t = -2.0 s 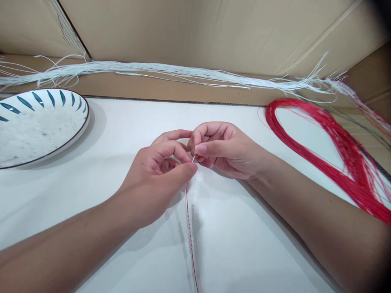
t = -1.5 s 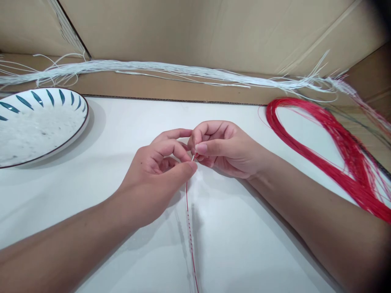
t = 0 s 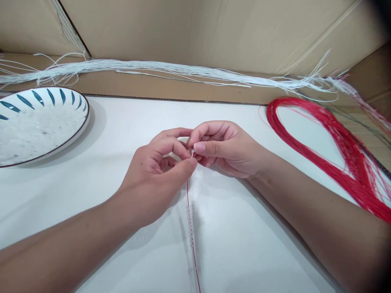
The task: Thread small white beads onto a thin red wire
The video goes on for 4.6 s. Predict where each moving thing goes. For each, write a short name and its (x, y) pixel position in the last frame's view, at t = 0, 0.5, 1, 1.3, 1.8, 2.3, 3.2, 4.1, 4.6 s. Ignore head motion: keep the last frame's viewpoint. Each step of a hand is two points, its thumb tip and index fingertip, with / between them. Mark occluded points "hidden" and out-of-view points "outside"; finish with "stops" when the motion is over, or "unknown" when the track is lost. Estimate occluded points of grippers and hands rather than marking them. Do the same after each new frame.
left hand: (199, 159)/(191, 172) (199, 160)/(192, 172) (200, 163)/(192, 176) (200, 164)/(191, 173) (199, 163)/(192, 173) (199, 163)/(191, 174) (204, 156)/(197, 166) (197, 150)/(193, 160) (195, 153)/(190, 162)
right hand: (192, 148)/(193, 147) (191, 151)/(191, 138) (191, 155)/(193, 137) (192, 151)/(194, 136) (193, 151)/(194, 137) (191, 155)/(193, 137) (189, 149)/(197, 152) (195, 143)/(200, 147) (202, 158)/(202, 162)

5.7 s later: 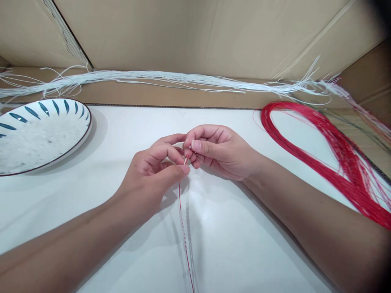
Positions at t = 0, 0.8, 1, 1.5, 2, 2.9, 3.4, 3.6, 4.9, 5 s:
thin red wire with white strand and beads: (183, 223) (182, 224) (182, 224) (181, 224) (182, 224) (185, 223) (185, 223) (185, 224) (191, 221) (192, 221)
small white bead: (190, 147) (191, 150) (191, 152) (190, 155) (190, 155) (186, 155) (186, 156) (186, 156) (190, 157) hidden
left hand: (192, 166)/(187, 175) (193, 167)/(188, 175) (193, 167)/(187, 176) (192, 166)/(187, 177) (194, 166)/(189, 177) (194, 164)/(187, 176) (194, 165)/(187, 176) (194, 166)/(187, 176) (198, 161)/(195, 170) (198, 162)/(196, 171)
right hand: (189, 144)/(188, 147) (191, 150)/(188, 149) (191, 152)/(190, 150) (189, 155)/(191, 153) (188, 155)/(190, 153) (185, 156)/(186, 155) (184, 155)/(186, 154) (185, 157)/(186, 154) (191, 145)/(190, 147) (189, 151)/(192, 153)

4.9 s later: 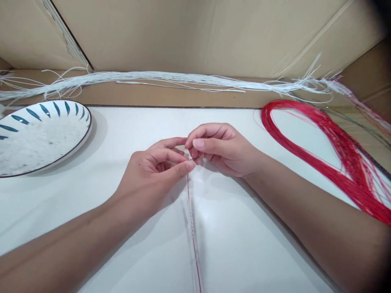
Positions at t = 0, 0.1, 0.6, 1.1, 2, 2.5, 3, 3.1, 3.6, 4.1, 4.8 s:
thin red wire with white strand and beads: (191, 221) (192, 221) (194, 222) (196, 221) (197, 220) (195, 219) (191, 216) (191, 216) (193, 215) (192, 211) (190, 216)
left hand: (197, 161)/(195, 170) (198, 162)/(196, 171) (198, 159)/(194, 167) (199, 162)/(198, 160) (196, 176)/(189, 180) (201, 173)/(199, 164) (188, 153)/(185, 163) (188, 152)/(185, 164) (192, 156)/(188, 167) (193, 158)/(192, 168) (192, 160)/(191, 171)
right hand: (190, 145)/(190, 147) (188, 151)/(192, 153) (182, 154)/(193, 158) (187, 143)/(191, 152) (190, 141)/(195, 151) (189, 141)/(195, 151) (193, 142)/(189, 145) (198, 149)/(190, 150) (192, 151)/(192, 154) (189, 141)/(189, 144) (188, 150)/(189, 150)

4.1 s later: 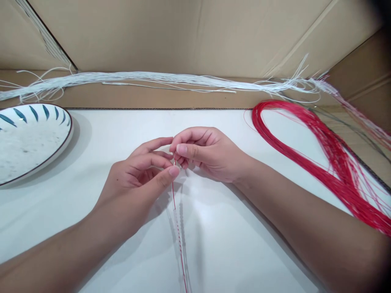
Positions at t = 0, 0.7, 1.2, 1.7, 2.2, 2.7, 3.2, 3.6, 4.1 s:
thin red wire with white strand and beads: (177, 223) (175, 228) (173, 228) (174, 229) stops
small white bead: (175, 152) (174, 159) (173, 160) stops
right hand: (172, 148)/(174, 151) (172, 158)/(174, 157) (171, 161)/(172, 158) (170, 161)/(173, 157) (171, 163)/(177, 156) (171, 163)/(176, 157) (173, 160)/(176, 156) (172, 161)/(177, 154) (172, 161)/(175, 151)

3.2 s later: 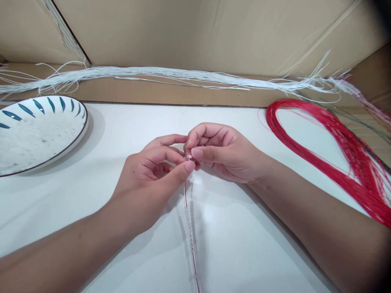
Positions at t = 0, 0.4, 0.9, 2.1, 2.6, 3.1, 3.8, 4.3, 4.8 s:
left hand: (195, 163)/(193, 175) (195, 163)/(193, 174) (196, 162)/(193, 174) (201, 164)/(197, 176) (192, 170)/(198, 161) (193, 161)/(189, 175) (191, 162)/(184, 173) (195, 165)/(188, 178) (185, 163)/(183, 177)
right hand: (190, 154)/(192, 150) (188, 155)/(193, 148) (189, 155)/(192, 145) (191, 164)/(196, 162) (188, 152)/(199, 157) (183, 158)/(195, 159) (197, 158)/(192, 165) (192, 149)/(195, 148) (200, 160)/(195, 167)

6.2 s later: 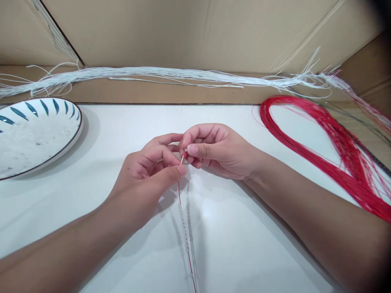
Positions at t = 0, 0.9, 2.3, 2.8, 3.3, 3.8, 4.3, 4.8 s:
thin red wire with white strand and beads: (183, 223) (182, 224) (181, 224) (181, 223) (183, 222) (193, 220) (190, 221) (189, 222)
small white bead: (186, 151) (183, 154) (182, 156) (180, 161) hidden hidden hidden hidden
left hand: (190, 164)/(187, 178) (188, 163)/(184, 178) (184, 167)/(185, 179) (188, 166)/(184, 181) (193, 161)/(187, 177) (194, 154)/(189, 166) (188, 153)/(190, 167) (182, 160)/(182, 178)
right hand: (183, 150)/(185, 150) (182, 156)/(183, 153) (182, 157)/(183, 147) (179, 163)/(178, 148) (178, 159)/(188, 160) (181, 153)/(190, 156) (178, 154)/(187, 157) (179, 144)/(186, 151)

